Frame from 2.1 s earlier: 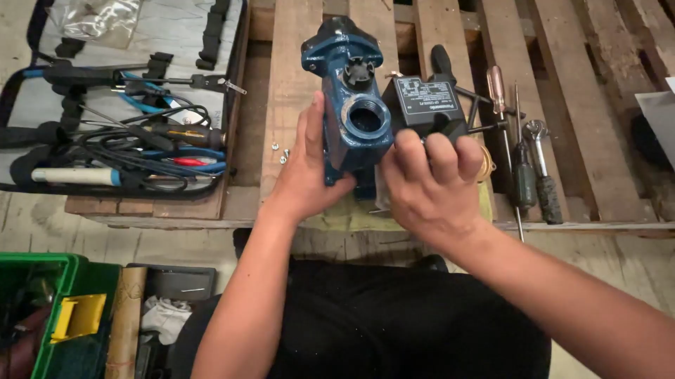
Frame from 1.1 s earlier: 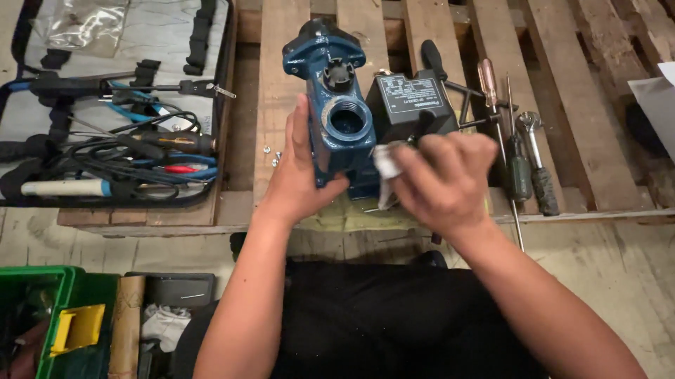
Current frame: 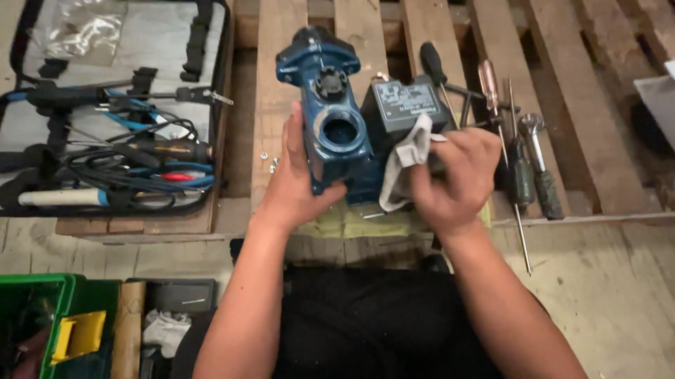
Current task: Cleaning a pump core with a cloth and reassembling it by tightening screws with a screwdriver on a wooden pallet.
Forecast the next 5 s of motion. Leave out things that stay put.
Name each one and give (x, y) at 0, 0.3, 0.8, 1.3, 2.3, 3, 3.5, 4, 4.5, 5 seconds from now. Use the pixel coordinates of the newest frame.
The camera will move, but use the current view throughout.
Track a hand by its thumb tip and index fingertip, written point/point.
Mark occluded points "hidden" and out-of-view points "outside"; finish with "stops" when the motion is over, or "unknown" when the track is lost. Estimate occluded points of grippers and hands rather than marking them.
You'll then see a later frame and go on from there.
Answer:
blue water pump: (356, 120) (351, 119) (352, 119) (348, 124) (354, 126) (363, 128) (352, 127) (329, 119) (328, 113) (337, 115)
white cleaning cloth: (406, 160) (405, 150) (404, 153) (441, 131) (451, 166) (443, 181) (447, 119) (436, 147) (430, 125) (444, 186)
left hand: (341, 186)/(293, 108) (341, 188)/(291, 107) (339, 186)/(284, 105) (347, 186)/(294, 111) (337, 185)/(286, 112) (338, 186)/(291, 112) (337, 187)/(281, 107) (313, 166)/(279, 129) (310, 158)/(295, 144) (315, 152)/(299, 147)
right hand: (419, 147)/(425, 147) (396, 169)/(415, 146) (403, 163)/(412, 152) (441, 142)/(455, 106) (413, 28)/(380, 91) (458, 22)/(374, 84) (450, 164)/(441, 121) (442, 160)/(437, 158) (430, 124)/(423, 123) (446, 115)/(431, 116)

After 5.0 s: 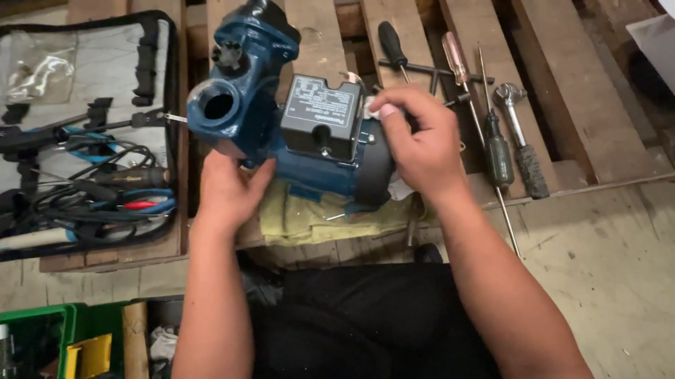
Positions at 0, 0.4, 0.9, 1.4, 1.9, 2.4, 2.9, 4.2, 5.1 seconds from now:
blue water pump: (287, 118) (283, 118) (285, 125) (285, 155) (265, 144) (255, 137) (285, 124) (270, 136) (280, 130)
white cleaning cloth: (397, 181) (368, 122) (391, 121) (138, 150) outside (136, 163) (312, 154) (360, 171) (360, 171)
long thin silver bolt: (336, 217) (336, 217) (336, 217) (336, 217) (336, 217) (336, 217) (336, 217) (336, 217) (373, 211)
left hand: (270, 160)/(254, 158) (260, 174)/(259, 151) (271, 139)/(194, 80) (267, 148)/(209, 94) (256, 145)/(194, 87) (266, 152)/(195, 89) (210, 106)/(232, 69) (276, 177)/(193, 118) (309, 179)/(209, 134)
right hand: (387, 105)/(371, 108) (400, 113)/(381, 105) (452, 60)/(463, 56) (181, 123)/(163, 117) (202, 108)/(186, 96) (260, 49)/(246, 41) (336, 143)/(358, 106) (377, 194)/(370, 199) (329, 227)/(336, 222)

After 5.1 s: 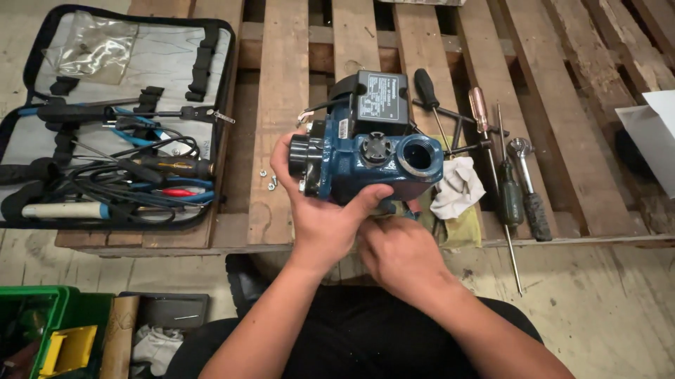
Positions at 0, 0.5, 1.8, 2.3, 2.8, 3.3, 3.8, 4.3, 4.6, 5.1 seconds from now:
blue water pump: (364, 142) (367, 145) (375, 150) (373, 150) (376, 150) (376, 150) (373, 149) (379, 149) (384, 146) (386, 146)
long thin silver bolt: (421, 227) (473, 222) (420, 175) (416, 175) (410, 177) (412, 179) (504, 160) (498, 170) (488, 175) (485, 182)
left hand: (384, 188)/(295, 136) (389, 191)/(299, 136) (407, 197)/(314, 156) (408, 197)/(316, 157) (408, 193)/(316, 155) (408, 196)/(316, 156) (394, 193)/(315, 157) (397, 187)/(359, 130) (397, 186)/(365, 142) (399, 186)/(366, 144)
right hand: (363, 239)/(369, 235) (463, 220)/(467, 215) (425, 177)/(426, 173) (420, 179)/(424, 174) (414, 181)/(419, 178) (411, 188)/(418, 180) (522, 165)/(505, 152) (506, 165)/(485, 165) (491, 173)/(475, 170) (482, 177)/(464, 178)

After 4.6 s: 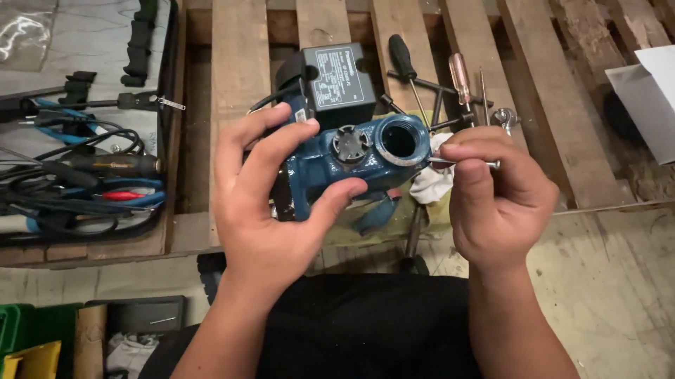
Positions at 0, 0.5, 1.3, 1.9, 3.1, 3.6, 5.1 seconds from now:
blue water pump: (337, 135) (340, 134) (340, 136) (341, 133) (358, 129) (347, 133) (347, 138)
long thin silver bolt: (464, 162) (459, 172) (486, 150) hidden hidden hidden hidden
screwdriver with dark green handle: (485, 105) (485, 105) (485, 105) (485, 105) (497, 141) (554, 192) (484, 193)
left hand: (358, 181)/(313, 132) (360, 181)/(315, 133) (362, 182)/(321, 128) (355, 180)/(323, 135) (369, 188)/(342, 146) (363, 188)/(340, 144) (360, 182)/(345, 130)
right hand: (467, 160)/(449, 155) (456, 166)/(437, 167) (511, 124)/(493, 139) (355, 222)/(358, 215) (485, 160)/(505, 151) (553, 212)/(552, 167) (536, 248)/(504, 192)

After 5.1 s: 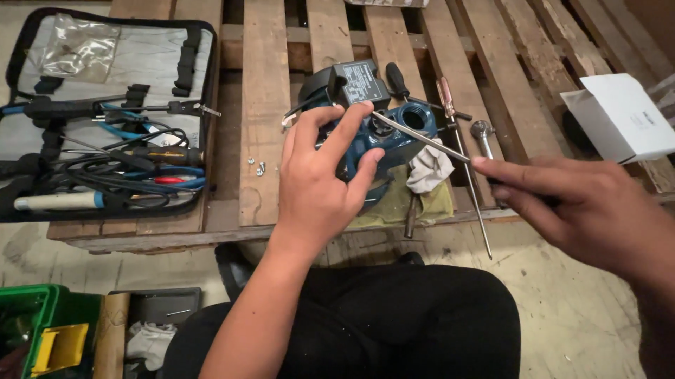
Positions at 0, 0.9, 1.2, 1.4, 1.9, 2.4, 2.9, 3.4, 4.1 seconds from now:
screwdriver with dark green handle: (464, 159) (465, 165) (465, 143) (436, 132) (500, 127) (493, 140) (479, 159) (482, 167) (482, 167)
screwdriver with black and yellow handle: (162, 155) (162, 155) (162, 155) (162, 155) (162, 155) (162, 155) (162, 155) (162, 155) (184, 157)
left hand: (377, 149)/(368, 109) (372, 152)/(338, 91) (364, 157)/(331, 84) (364, 152)/(325, 81) (382, 164)/(330, 83) (377, 163)/(341, 84) (377, 165)/(339, 85) (336, 161)/(298, 80) (197, 167)/(197, 150)
right hand: (505, 203)/(479, 160) (508, 203)/(478, 165) (517, 190)/(486, 144) (485, 170)/(451, 131) (516, 165)/(506, 133) (491, 164)/(501, 145) (476, 177)/(492, 162) (478, 184)/(492, 158) (464, 222)/(463, 207)

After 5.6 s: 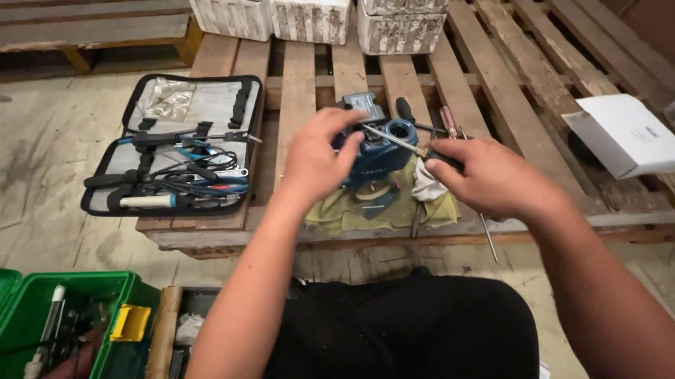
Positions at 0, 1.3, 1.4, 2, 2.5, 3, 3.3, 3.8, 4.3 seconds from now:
screwdriver with black and yellow handle: (417, 151) (420, 148) (424, 146) (411, 127) (405, 116) (434, 153) (414, 150) (415, 146) hidden
left hand: (359, 136)/(365, 116) (355, 167)/(336, 101) (356, 168)/(335, 103) (355, 167)/(333, 103) (359, 168)/(337, 108) (360, 161)/(328, 121) (361, 159)/(327, 115) (360, 165)/(324, 110) (358, 163)/(319, 103)
right hand: (432, 161)/(425, 153) (431, 166)/(446, 158) (449, 162)/(458, 153) (419, 112)/(407, 109) (409, 100)/(395, 94) (451, 179)/(435, 134) (438, 183)/(413, 146) (444, 177)/(415, 144) unknown

